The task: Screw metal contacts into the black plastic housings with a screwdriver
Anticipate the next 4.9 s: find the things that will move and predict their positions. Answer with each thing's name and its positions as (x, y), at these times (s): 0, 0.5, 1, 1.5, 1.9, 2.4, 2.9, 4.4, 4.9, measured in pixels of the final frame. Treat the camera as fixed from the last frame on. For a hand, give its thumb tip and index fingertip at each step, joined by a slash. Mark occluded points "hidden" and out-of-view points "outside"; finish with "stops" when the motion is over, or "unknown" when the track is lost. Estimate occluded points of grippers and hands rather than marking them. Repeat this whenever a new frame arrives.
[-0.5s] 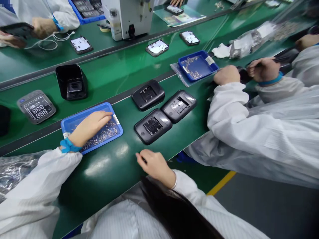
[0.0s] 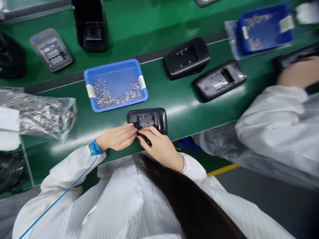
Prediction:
black plastic housing: (148, 121) (140, 127) (139, 123) (141, 124) (141, 124) (142, 124) (145, 124) (148, 124) (99, 112)
black-handled screwdriver: (146, 139) (147, 142) (147, 141) (145, 142) (145, 142) (145, 143) (156, 118) hidden (149, 125)
left hand: (131, 139)/(136, 139) (134, 143)/(137, 136) (135, 141)/(133, 141) (134, 119)/(135, 119) (133, 118)/(133, 118) (136, 118)/(134, 102) (143, 121)/(145, 106) (146, 132)/(142, 112) (106, 131)/(97, 121)
right hand: (141, 137)/(139, 132) (139, 140)/(138, 141) (141, 138)/(139, 136) (137, 138)/(134, 135) (137, 138)/(135, 135) (137, 138)/(135, 134) (163, 132)/(162, 123) unknown

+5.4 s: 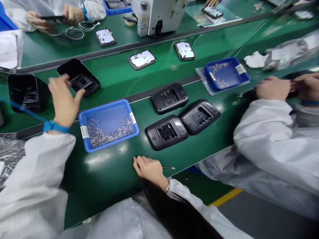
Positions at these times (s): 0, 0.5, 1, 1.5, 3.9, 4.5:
black plastic housing: (166, 132) (166, 132) (167, 129) (128, 172) (138, 166) (138, 170)
black-handled screwdriver: (163, 167) (165, 165) hidden hidden (144, 198) hidden
right hand: (137, 158)/(141, 165) (135, 157)/(141, 161) (168, 139)/(167, 136) (119, 209)/(114, 190) (177, 214)/(138, 180) (111, 155)/(111, 141)

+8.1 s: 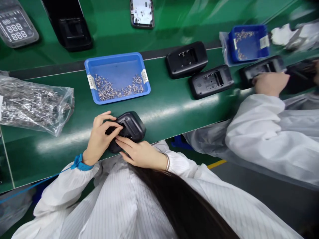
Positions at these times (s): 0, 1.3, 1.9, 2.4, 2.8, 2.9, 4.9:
left hand: (119, 126)/(120, 127) (129, 124)/(129, 109) (126, 123)/(128, 108) (127, 124)/(128, 108) (133, 142)/(126, 120) (134, 146)/(129, 126) unknown

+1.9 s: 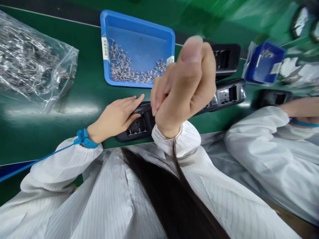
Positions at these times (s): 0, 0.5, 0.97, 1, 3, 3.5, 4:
black plastic housing: (208, 104) (208, 104) (208, 104) (208, 104) (208, 104) (270, 92) (184, 113)
black-handled screwdriver: hidden hidden (184, 130) (183, 129) (165, 124) (208, 121) hidden
left hand: (141, 115)/(144, 97) (140, 115)/(144, 97) (142, 137)/(143, 111) (142, 141)/(143, 119) unknown

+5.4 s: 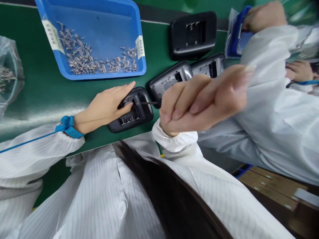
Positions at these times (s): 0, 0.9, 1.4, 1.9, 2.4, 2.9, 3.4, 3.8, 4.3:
black-handled screwdriver: (158, 103) hidden hidden hidden hidden (161, 123) (161, 122) (161, 124) (149, 118)
left hand: (131, 104)/(134, 83) (133, 105)/(138, 85) (130, 105)/(135, 85) (134, 121)/(135, 91) (88, 102)/(59, 81) outside (124, 42)/(118, 46) (114, 32)/(112, 34) (128, 47)/(120, 49)

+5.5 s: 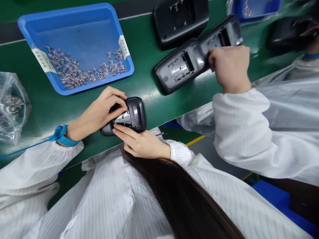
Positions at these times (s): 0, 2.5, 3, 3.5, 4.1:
black plastic housing: (125, 116) (128, 116) (115, 141) outside hidden
black-handled screwdriver: (158, 135) hidden (174, 123) (170, 120) (170, 118)
left hand: (124, 109)/(125, 108) (130, 110)/(132, 89) (112, 157)/(126, 150) outside (97, 46)/(101, 55)

